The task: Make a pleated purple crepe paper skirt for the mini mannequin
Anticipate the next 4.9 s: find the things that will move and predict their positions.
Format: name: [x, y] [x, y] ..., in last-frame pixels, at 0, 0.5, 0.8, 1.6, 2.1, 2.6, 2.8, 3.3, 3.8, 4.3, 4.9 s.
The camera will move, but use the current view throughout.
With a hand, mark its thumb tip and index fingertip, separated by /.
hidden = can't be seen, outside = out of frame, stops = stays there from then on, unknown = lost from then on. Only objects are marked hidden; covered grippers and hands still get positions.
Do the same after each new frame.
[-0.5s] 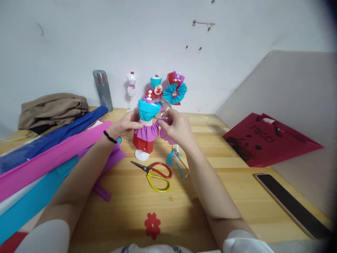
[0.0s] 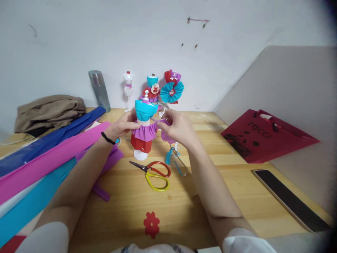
left hand: [142, 127]/[149, 115] [145, 128]/[149, 116] [146, 129]/[150, 118] [147, 131]/[153, 120] [148, 128]/[154, 119] [148, 128]/[154, 115] [152, 129]/[156, 121] [141, 125]/[146, 121] [133, 122]/[142, 117] [136, 122]/[144, 116] [139, 123]/[148, 119]
right hand: [158, 123]/[162, 122] [160, 122]/[167, 122] [158, 121]/[165, 122] [155, 124]/[159, 122] [157, 123]/[160, 121] [157, 120]/[162, 120] [158, 120]/[162, 121] [163, 109]/[159, 124] [155, 120]/[153, 126] [167, 105]/[154, 122] [158, 128]/[152, 115]

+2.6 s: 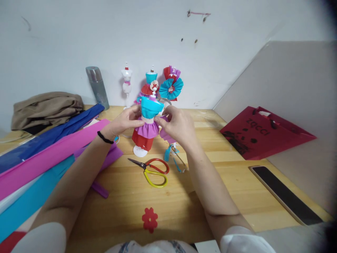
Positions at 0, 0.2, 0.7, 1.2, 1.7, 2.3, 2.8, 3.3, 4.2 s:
mini mannequin with teal top and red skirt: [147, 124] [147, 124] [142, 126] [136, 126] [138, 126] stops
left hand: [146, 125]/[152, 112] [150, 126]/[154, 118] [139, 122]/[144, 118] [131, 119]/[140, 114] [134, 119]/[142, 113] [136, 120]/[146, 116] [139, 121]/[146, 116] [138, 121]/[144, 114] [137, 121]/[142, 116]
right hand: [155, 117]/[160, 117] [156, 117]/[160, 118] [161, 105]/[157, 121] [153, 116]/[150, 123] [164, 101]/[152, 119] [156, 125]/[150, 112] [151, 122]/[151, 114] [150, 120]/[150, 109] [150, 120]/[151, 110]

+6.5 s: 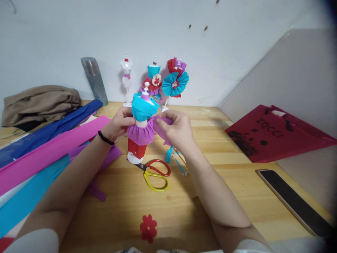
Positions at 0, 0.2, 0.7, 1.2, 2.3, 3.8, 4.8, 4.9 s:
right hand: [155, 120]/[154, 124] [155, 120]/[154, 124] [155, 120]/[156, 121] [154, 122]/[156, 126] [155, 123]/[153, 128] [149, 135]/[147, 141] [147, 137]/[146, 147] [146, 137]/[145, 147]

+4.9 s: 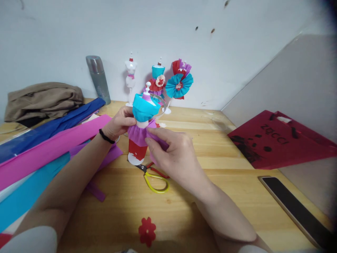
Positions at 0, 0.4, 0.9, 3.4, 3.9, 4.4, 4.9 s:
pleated purple crepe paper strip: [144, 134] [143, 134] [144, 134] hidden [145, 144] stops
right hand: [149, 139]/[147, 149] [145, 141]/[146, 154] [146, 144]/[144, 155] [163, 125]/[154, 125] [158, 125]/[153, 125] stops

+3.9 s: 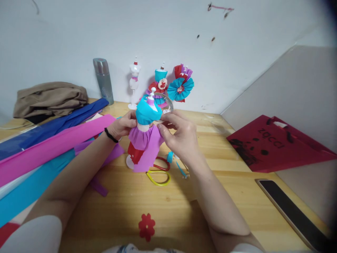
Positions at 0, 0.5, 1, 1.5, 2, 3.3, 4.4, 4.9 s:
clear tape roll: [163, 105] [163, 105] [164, 106] [164, 109] [164, 110] [166, 114] hidden hidden

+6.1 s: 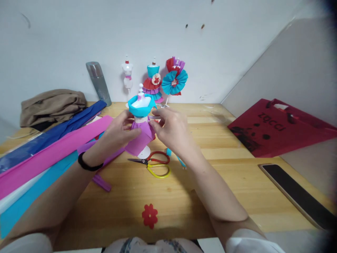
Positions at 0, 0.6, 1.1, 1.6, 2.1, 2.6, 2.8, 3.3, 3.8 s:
pleated purple crepe paper strip: [141, 136] [143, 137] [145, 139] [145, 139] [147, 144] [138, 145] [138, 142] [137, 143] [137, 139]
left hand: [144, 130]/[145, 115] [141, 148]/[134, 147] [141, 155]/[137, 155] [142, 157]/[140, 153] [147, 156]/[139, 157] [141, 146]/[134, 156] [140, 146]/[130, 158] [137, 147]/[129, 158] [136, 144]/[133, 151]
right hand: [152, 120]/[149, 116] [154, 121]/[149, 117] [152, 120]/[150, 119] [152, 120]/[149, 120] [154, 121]/[151, 123] [152, 121]/[148, 119] [151, 122]/[149, 120] [151, 122]/[150, 124] [154, 121]/[151, 121]

